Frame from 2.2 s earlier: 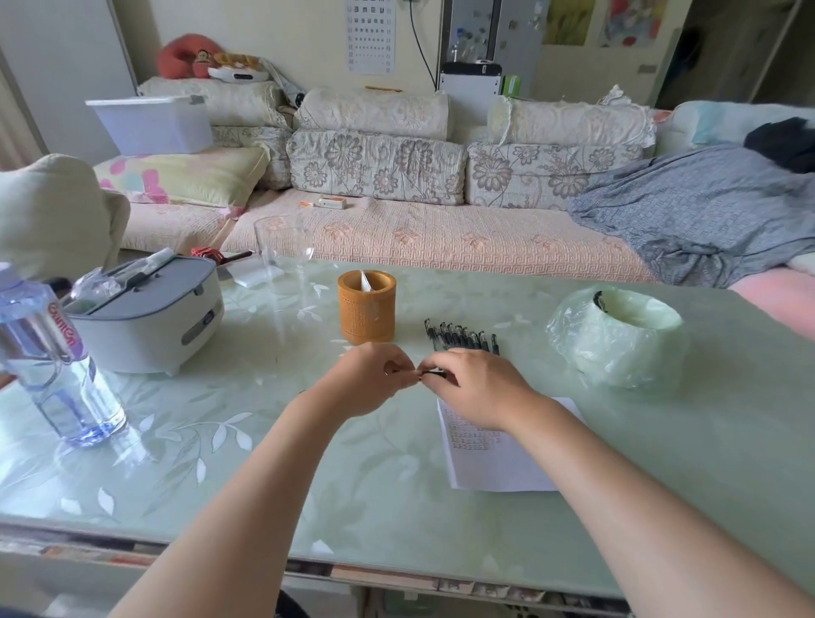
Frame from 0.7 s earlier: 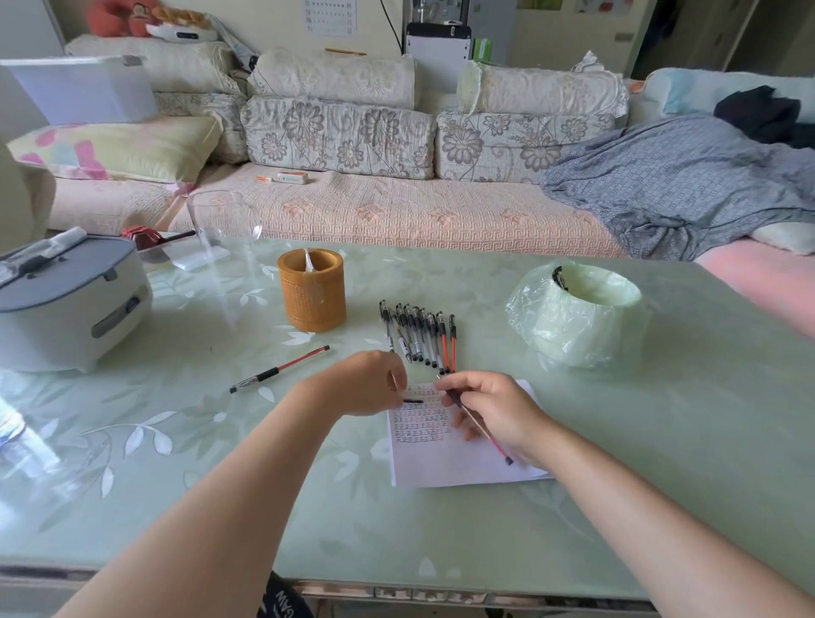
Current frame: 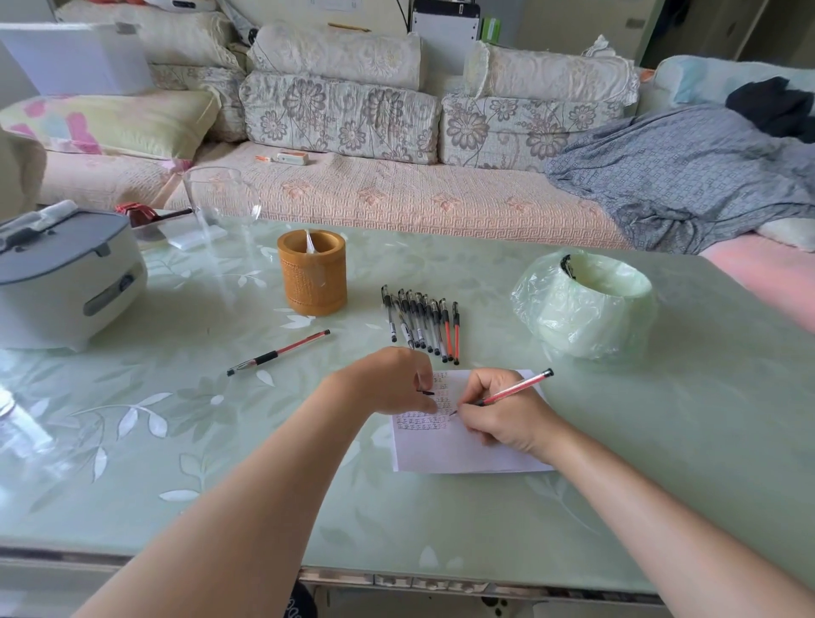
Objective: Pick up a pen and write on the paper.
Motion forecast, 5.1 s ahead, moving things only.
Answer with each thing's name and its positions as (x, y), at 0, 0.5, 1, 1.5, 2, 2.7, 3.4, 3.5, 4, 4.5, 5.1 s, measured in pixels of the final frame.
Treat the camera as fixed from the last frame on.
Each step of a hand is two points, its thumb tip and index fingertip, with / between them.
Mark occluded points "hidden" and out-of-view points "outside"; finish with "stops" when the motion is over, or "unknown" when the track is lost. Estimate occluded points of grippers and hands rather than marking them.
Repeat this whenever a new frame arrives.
red gel pen with black grip: (504, 392) (509, 402) (505, 407) (509, 404) (508, 408) (515, 394) (487, 388) (488, 387) (463, 371) (478, 395) (450, 367)
clear pen cap with black clip: (425, 391) (430, 393) (430, 392) (430, 392) (430, 391) (427, 393) (426, 380) (425, 377) (417, 371) (443, 402) hidden
left hand: (438, 407)/(428, 387) (449, 408)/(427, 384) (450, 409)/(428, 383) (449, 408)/(429, 382) (449, 409)/(428, 384) (440, 412)/(428, 387) (410, 368)/(421, 377) (415, 362)/(420, 371) (408, 357)/(417, 367) (463, 390)/(458, 403) (427, 347)/(423, 356)
right hand: (462, 413)/(466, 408) (460, 418)/(471, 415) (461, 422)/(475, 419) (461, 422)/(474, 421) (461, 426)/(474, 422) (464, 404)/(477, 402) (482, 359)/(464, 344) (474, 360)/(468, 330) (458, 368)/(443, 364) (433, 407)/(489, 409) (474, 385)/(455, 367)

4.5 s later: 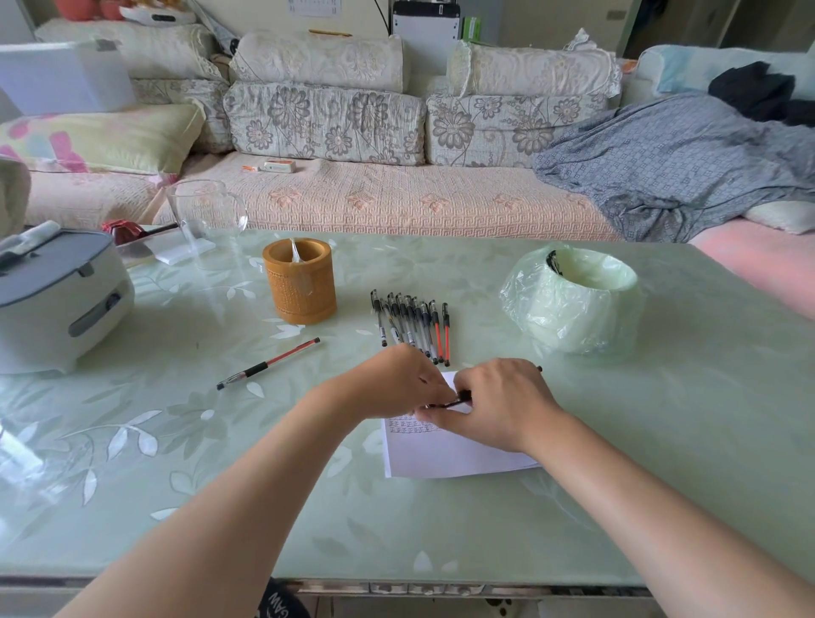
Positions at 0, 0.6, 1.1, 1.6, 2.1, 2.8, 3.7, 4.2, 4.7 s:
red gel pen with black grip: (469, 396) (441, 369) (479, 329) (445, 325) (455, 337) stops
red gel pen with black grip and white label: (267, 363) (267, 363) (267, 363) (267, 363) (264, 365) (334, 362) (438, 379) (440, 377) (459, 390)
left hand: (452, 392)/(448, 405) (415, 351)/(411, 360) (424, 393)/(415, 364) (397, 391)/(392, 358) (239, 371)/(252, 368) (312, 360)/(318, 353) (417, 379)/(419, 378) (423, 384)/(425, 382) (403, 377)/(409, 376)
right hand: (422, 410)/(479, 409) (464, 386)/(444, 369) (488, 349)/(497, 355) (454, 338)/(457, 349) (329, 365)/(315, 348) (346, 357)/(335, 357) (424, 374)/(430, 385) (433, 375)/(434, 392) (465, 389)/(446, 384)

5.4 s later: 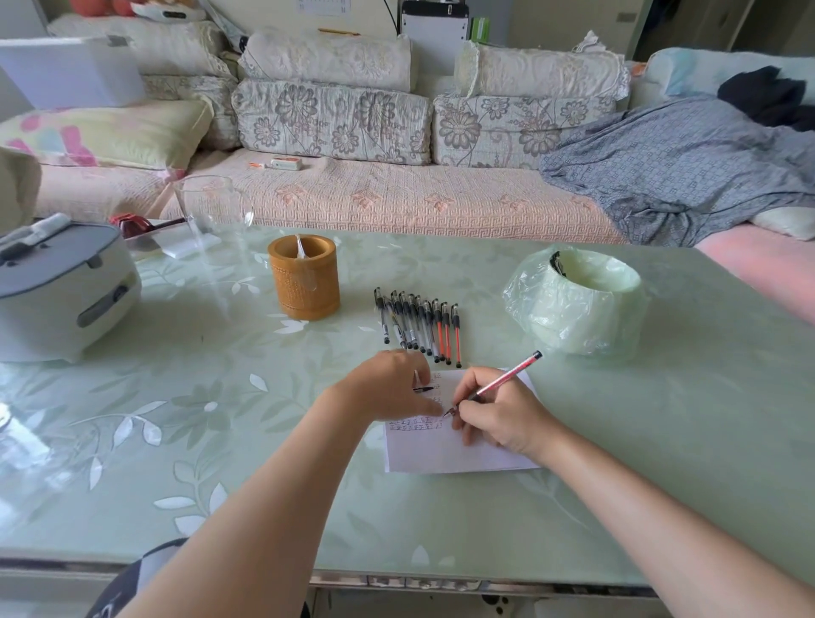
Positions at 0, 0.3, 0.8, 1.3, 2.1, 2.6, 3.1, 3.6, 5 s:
red gel pen with black grip and white label: (498, 381) (499, 398) (498, 401) (497, 408) (499, 406) (500, 409) (498, 410) (510, 381) (474, 400)
clear pen cap with black clip: (423, 389) (424, 388) (425, 388) (424, 388) (425, 388) (425, 389) (425, 388) (422, 389) (440, 409)
left hand: (442, 410)/(427, 379) (447, 410)/(429, 378) (448, 410)/(429, 379) (448, 411)/(428, 379) (448, 411)/(428, 379) (447, 410)/(428, 378) (447, 410)/(428, 380) (426, 401)/(423, 385) (457, 397)/(441, 418)
right hand: (462, 408)/(458, 405) (457, 416)/(465, 411) (456, 418)/(469, 415) (456, 424)/(469, 420) (457, 424)/(469, 420) (458, 425)/(469, 422) (459, 428)/(472, 422) (467, 387)/(460, 381) (433, 411)/(480, 409)

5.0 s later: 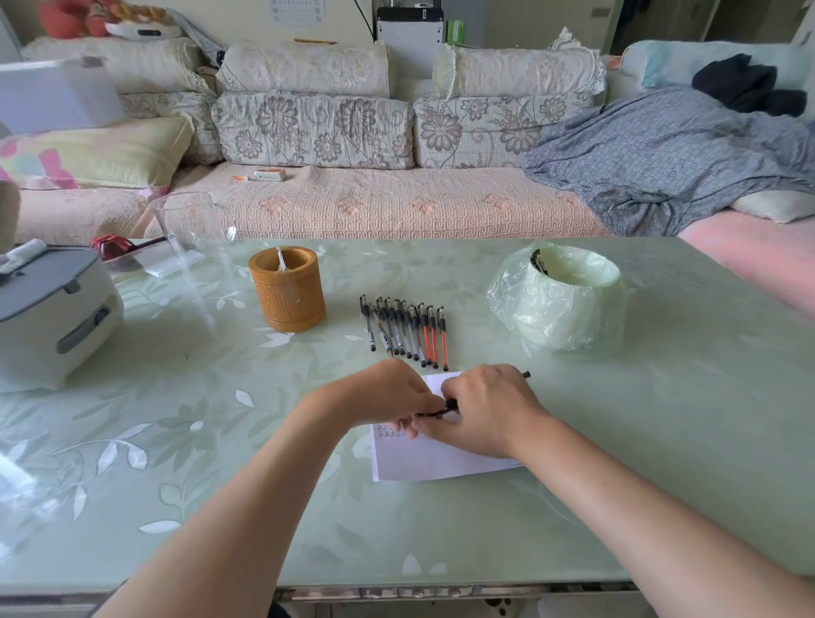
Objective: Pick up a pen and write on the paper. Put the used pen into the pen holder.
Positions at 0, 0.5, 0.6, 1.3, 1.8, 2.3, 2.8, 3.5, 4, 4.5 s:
red gel pen with black grip and white label: (458, 404) (453, 418) (451, 417) (421, 369) (384, 386) (372, 387) (374, 358) hidden hidden hidden
bunch of red gel pens: (433, 336) (433, 336) (433, 336) (433, 336) (431, 321) (434, 323) (407, 311) (337, 323) (326, 333) (313, 337)
left hand: (443, 401)/(428, 424) (444, 418)/(432, 438) (442, 417)/(432, 437) (411, 338)/(400, 350) (366, 334)/(365, 345) (355, 333)/(355, 341) (354, 311)/(354, 316) (336, 293)/(336, 253) (316, 308)/(328, 286) (304, 309)/(308, 302)
right hand: (418, 417)/(466, 412) (422, 423)/(462, 425) (422, 424)/(463, 426) (425, 380)/(418, 382) (426, 331)/(440, 342) (454, 353)/(457, 334) (416, 327)/(412, 323) (341, 339)/(326, 337) (314, 345)/(314, 346) (301, 340)/(303, 336)

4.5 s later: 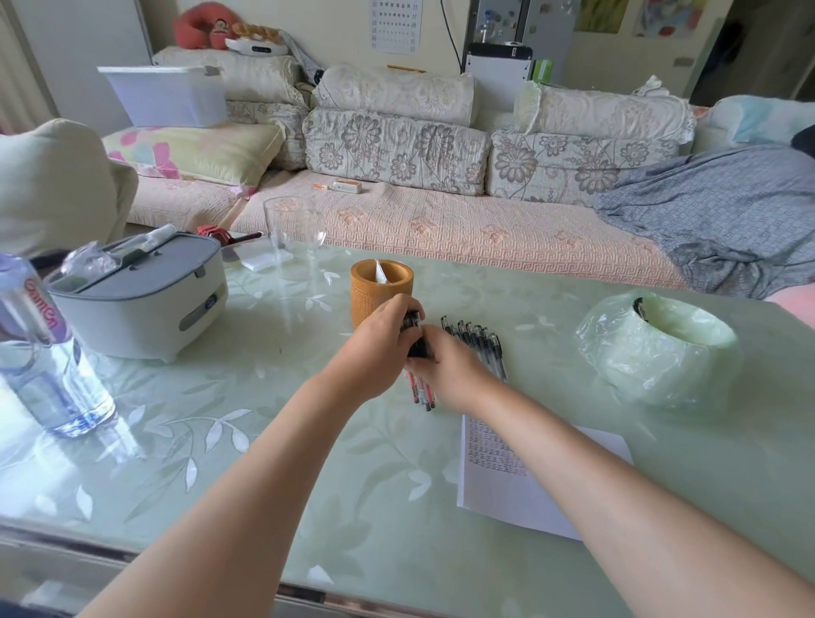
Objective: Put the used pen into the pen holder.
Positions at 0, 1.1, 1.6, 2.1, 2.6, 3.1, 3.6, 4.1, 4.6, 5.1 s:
bunch of red gel pens: (418, 353) (372, 234) (374, 258) (370, 258) (377, 264) stops
bunch of black gel pens: (486, 348) (486, 348) (486, 348) (486, 348) (488, 358) (486, 343) (484, 336) (480, 296) (487, 312) (492, 314)
bunch of black gel pens: (457, 331) (457, 331) (457, 331) (457, 331) (457, 331) (462, 366) (463, 367) (462, 356) stops
left hand: (414, 324)/(420, 319) (388, 303)/(354, 264) (391, 296)/(359, 253) (365, 260)/(363, 231) (428, 288)/(451, 287) (463, 343)/(475, 352) (467, 340)/(474, 317) (481, 270)/(473, 267) (496, 288)/(495, 286) (485, 287)/(507, 281)
right hand: (404, 354)/(406, 350) (366, 234)/(374, 225) (366, 266)/(383, 260) (376, 263)/(380, 245) (473, 330)/(479, 322) (496, 361)/(501, 363) (516, 367)/(510, 345) (473, 311)/(462, 295) (481, 326)/(472, 327) (488, 331)/(478, 326)

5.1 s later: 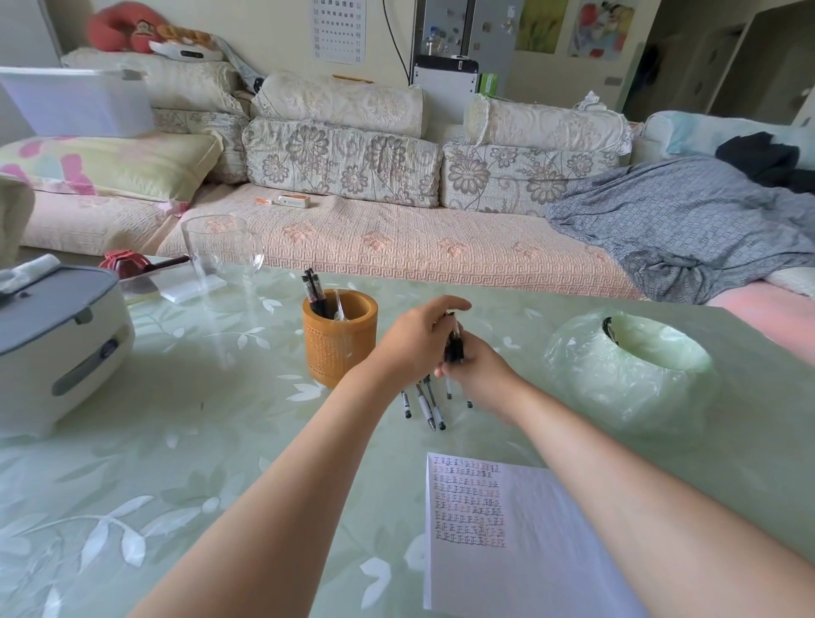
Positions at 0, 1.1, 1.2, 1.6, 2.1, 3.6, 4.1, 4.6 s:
bunch of black gel pens: (453, 348) (416, 280) (398, 259) (349, 249) (344, 286) (353, 292) stops
bunch of black gel pens: (427, 403) (427, 403) (427, 403) (427, 403) (427, 403) (424, 392) (420, 387) (426, 360)
left hand: (444, 317)/(468, 309) (318, 266)/(319, 225) (328, 283)/(301, 241) (352, 333)/(309, 267) (348, 319)/(308, 268) (412, 392)/(414, 376) (410, 387)/(404, 382) (436, 331)/(434, 331)
right hand: (450, 366)/(439, 362) (414, 290)/(406, 275) (399, 264)/(391, 249) (353, 256)/(351, 247) (335, 301)/(358, 299) (456, 395)/(433, 383) (457, 394)/(437, 389) (413, 361)/(405, 373)

